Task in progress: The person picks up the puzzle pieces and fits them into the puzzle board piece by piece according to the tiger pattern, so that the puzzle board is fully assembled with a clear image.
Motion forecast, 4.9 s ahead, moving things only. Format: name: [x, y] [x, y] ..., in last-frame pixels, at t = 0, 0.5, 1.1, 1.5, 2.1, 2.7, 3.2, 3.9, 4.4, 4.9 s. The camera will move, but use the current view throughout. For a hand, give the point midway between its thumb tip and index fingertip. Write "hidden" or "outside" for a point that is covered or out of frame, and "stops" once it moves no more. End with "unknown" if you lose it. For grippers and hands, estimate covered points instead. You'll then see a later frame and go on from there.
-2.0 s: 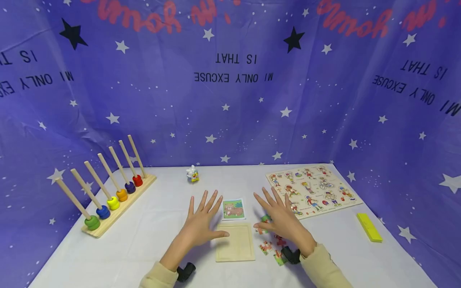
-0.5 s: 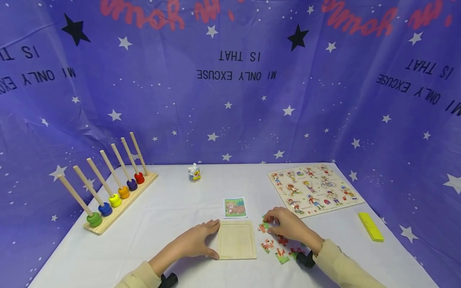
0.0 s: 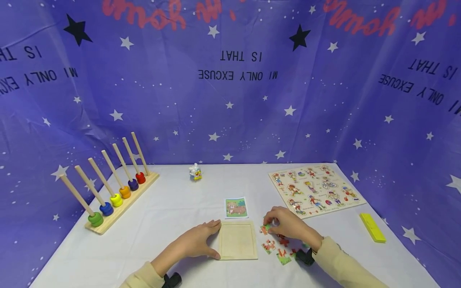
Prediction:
green and orange corner puzzle piece: [266, 229] [266, 229] [258, 228] [247, 231] [233, 232] [227, 231] stops
right hand: [266, 230] [267, 230] [257, 226] [244, 226] [232, 227] [226, 227] [225, 227] [226, 234] stops

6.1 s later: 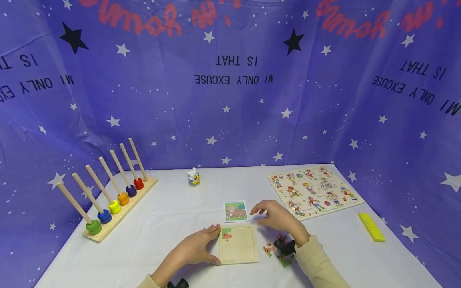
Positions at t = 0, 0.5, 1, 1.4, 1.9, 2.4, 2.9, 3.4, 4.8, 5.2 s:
green edge puzzle piece: [269, 220] [269, 221] [268, 221] [269, 221] [270, 221] [271, 220] [271, 219] [270, 216] [251, 227] [240, 231]
right hand: [253, 220] [267, 221] [268, 221] [268, 221] [268, 221] [270, 220] [271, 217] [270, 216] [248, 225] [238, 230]

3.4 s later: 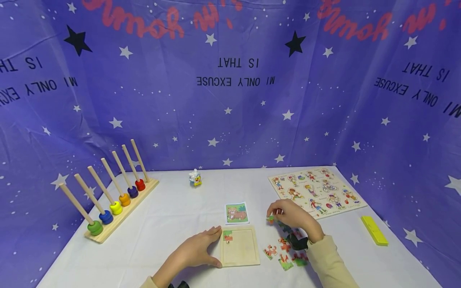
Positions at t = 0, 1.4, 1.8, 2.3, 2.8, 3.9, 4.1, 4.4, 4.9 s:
green edge puzzle piece: [272, 218] [251, 229] [241, 233] [239, 234] stops
right hand: [271, 218] [249, 227] [239, 232] [236, 233] [235, 232] [234, 234] stops

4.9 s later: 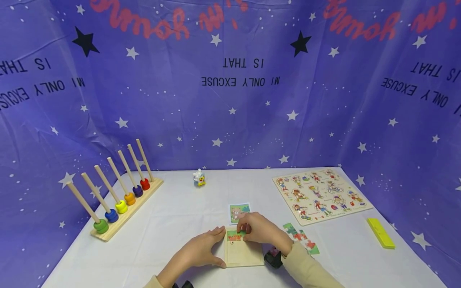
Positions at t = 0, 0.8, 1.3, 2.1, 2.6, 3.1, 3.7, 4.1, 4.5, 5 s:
green and blue corner puzzle piece: [289, 228] [289, 228] [289, 228] [289, 228] [289, 228] [290, 226] [287, 226] [280, 226] [272, 226] [261, 230]
right hand: [240, 238] [240, 238] [254, 232] [281, 232] [287, 230] [288, 229] [286, 226] [278, 226] [270, 226] [259, 230]

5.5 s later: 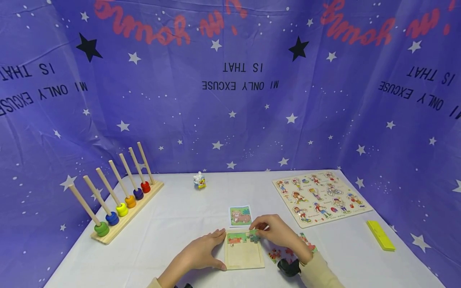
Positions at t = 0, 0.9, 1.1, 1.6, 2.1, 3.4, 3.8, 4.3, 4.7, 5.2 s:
right hand: [252, 233] [248, 235] [248, 235] [249, 235] [248, 238] [255, 236] [263, 243] [271, 257] stops

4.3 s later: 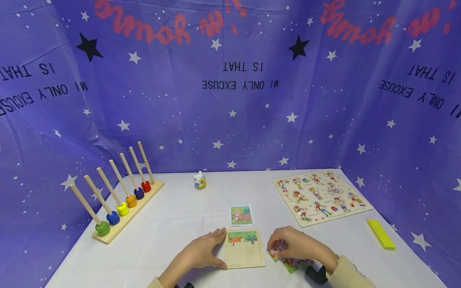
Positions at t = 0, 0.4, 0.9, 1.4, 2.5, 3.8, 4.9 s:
orange and white puzzle piece: [274, 254] [274, 254] [272, 252] [264, 248] [239, 248] [233, 247] [233, 248]
right hand: [272, 256] [271, 256] [270, 254] [262, 246] [235, 246] [230, 247] [231, 250]

